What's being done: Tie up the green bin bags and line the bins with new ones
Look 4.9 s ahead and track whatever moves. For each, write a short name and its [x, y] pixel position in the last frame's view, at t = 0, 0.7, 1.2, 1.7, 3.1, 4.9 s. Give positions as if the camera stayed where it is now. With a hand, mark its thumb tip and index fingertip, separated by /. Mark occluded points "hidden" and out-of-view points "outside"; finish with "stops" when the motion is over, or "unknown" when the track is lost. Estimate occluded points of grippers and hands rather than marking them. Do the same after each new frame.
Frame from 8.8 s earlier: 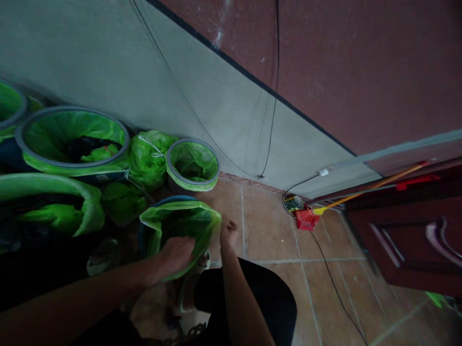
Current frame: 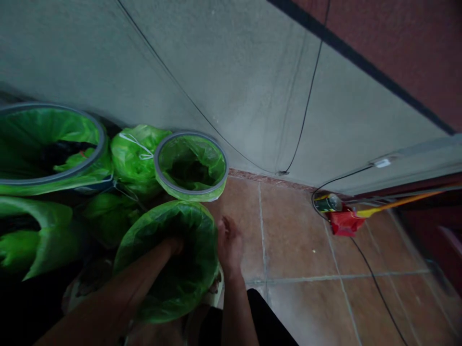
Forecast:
green bin bag: hidden [170, 260] [167, 263] [161, 272] [159, 256] [167, 257]
dark blue round bin: [169, 263] [167, 263] [167, 266] [160, 277] [152, 268] [157, 266]
right hand: [217, 222]/[218, 217] [204, 210]/[199, 210] [200, 218]/[197, 210] [206, 233]/[205, 230] [205, 256]/[209, 247] [149, 248]/[153, 229]

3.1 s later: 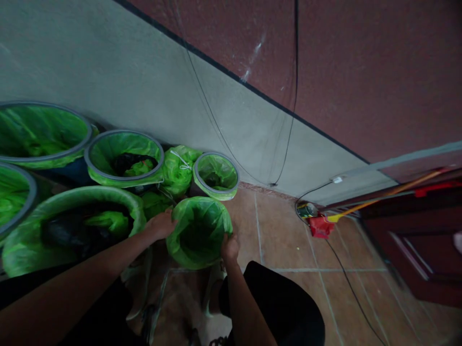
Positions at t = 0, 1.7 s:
left hand: [176, 219]/[169, 214] [179, 219]/[189, 208]
right hand: [228, 233]/[229, 230] [185, 231]/[186, 219]

